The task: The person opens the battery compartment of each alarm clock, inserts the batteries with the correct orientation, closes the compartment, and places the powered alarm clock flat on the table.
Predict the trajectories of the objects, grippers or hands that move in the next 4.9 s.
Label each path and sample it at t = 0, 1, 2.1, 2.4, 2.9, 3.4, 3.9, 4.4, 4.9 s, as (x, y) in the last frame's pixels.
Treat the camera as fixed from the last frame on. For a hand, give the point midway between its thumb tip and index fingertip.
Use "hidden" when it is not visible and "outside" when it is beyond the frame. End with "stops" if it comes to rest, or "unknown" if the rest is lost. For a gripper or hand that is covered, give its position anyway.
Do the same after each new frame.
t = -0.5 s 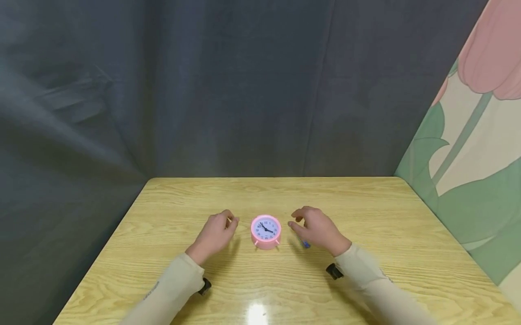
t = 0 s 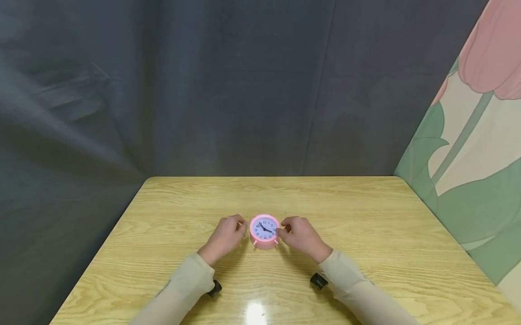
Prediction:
left hand: (253, 223) (258, 227) (259, 229) (264, 224) (265, 222) (266, 216) (263, 227) (262, 236) (262, 231)
right hand: (285, 229) (282, 234) (270, 226) (268, 228) (279, 234) (273, 237) (267, 240) (266, 248) (275, 239)

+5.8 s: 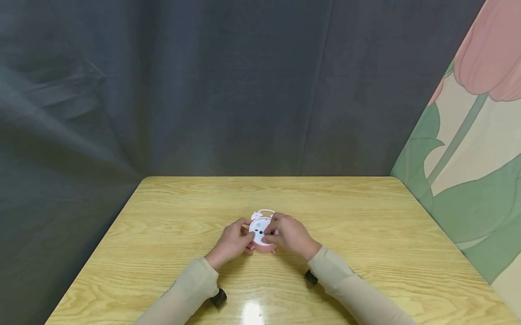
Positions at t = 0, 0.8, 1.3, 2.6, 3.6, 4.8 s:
white battery compartment cover: (262, 238) (263, 237) (262, 235) (263, 234) (276, 231) (305, 223)
right hand: (270, 238) (271, 240) (272, 239) (274, 236) (288, 228) (316, 223)

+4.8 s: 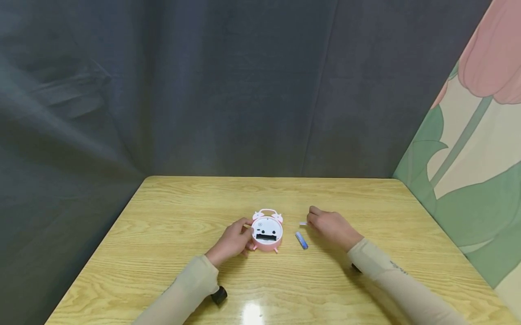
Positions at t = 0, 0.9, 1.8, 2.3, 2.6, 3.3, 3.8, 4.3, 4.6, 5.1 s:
blue AA battery: (302, 240) (302, 240) (300, 241) (293, 239) (293, 239) (288, 226) (279, 221) (266, 227) (265, 233) (263, 236)
right hand: (317, 225) (313, 229) (306, 242) (303, 241) (304, 241) (296, 223) (286, 215) (271, 223) (266, 228) (263, 234)

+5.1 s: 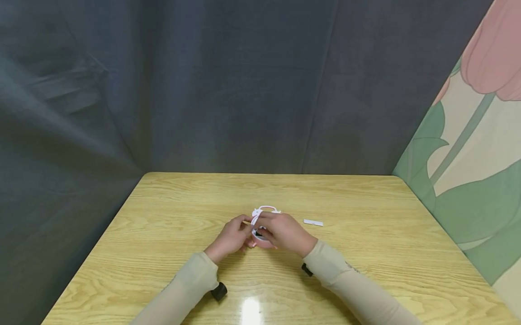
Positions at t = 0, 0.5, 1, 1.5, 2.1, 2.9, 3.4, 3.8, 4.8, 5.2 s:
right hand: (263, 232) (264, 236) (270, 218) (271, 218) (276, 220) (276, 221) (278, 223) (278, 222) (300, 224) (314, 222)

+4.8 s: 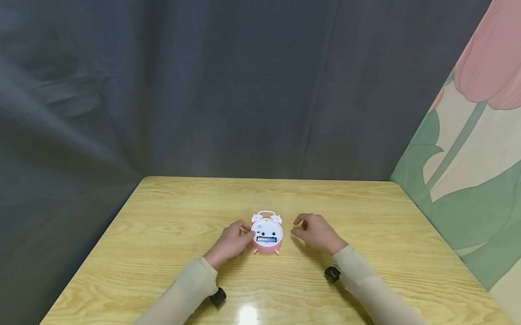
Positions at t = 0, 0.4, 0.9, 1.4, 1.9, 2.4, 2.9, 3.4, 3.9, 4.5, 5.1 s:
white battery compartment cover: (311, 227) (311, 227) (310, 227) (309, 226) (305, 225) (282, 229) (265, 236) stops
right hand: (299, 229) (312, 226) (316, 230) (316, 229) (313, 226) (293, 233) (276, 242) (274, 241) (275, 241) (270, 240) (276, 230)

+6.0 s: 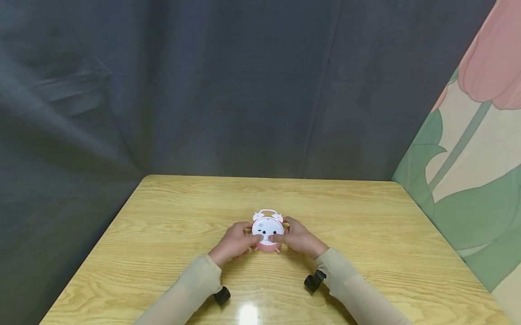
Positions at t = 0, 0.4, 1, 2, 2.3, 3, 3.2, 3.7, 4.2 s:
left hand: (265, 232) (265, 231) (263, 230) (259, 229) (261, 232) (266, 223) (264, 223) stops
right hand: (281, 228) (281, 229) (282, 232) (284, 226) (282, 222) (267, 224) (265, 223) (268, 230) (270, 234)

